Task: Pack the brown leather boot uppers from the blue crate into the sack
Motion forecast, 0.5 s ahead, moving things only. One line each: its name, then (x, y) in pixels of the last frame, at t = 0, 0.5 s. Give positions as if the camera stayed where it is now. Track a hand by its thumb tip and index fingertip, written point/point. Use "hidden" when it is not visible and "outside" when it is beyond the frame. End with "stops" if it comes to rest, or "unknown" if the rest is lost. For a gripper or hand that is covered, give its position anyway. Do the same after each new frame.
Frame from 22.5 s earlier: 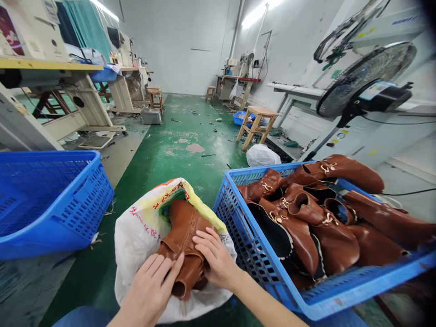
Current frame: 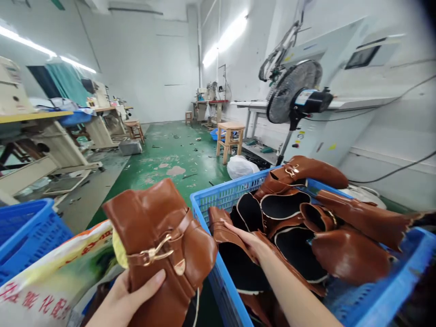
brown leather boot upper: (235, 254) (225, 238)
right hand: (224, 221)/(221, 233) (187, 235)/(193, 197)

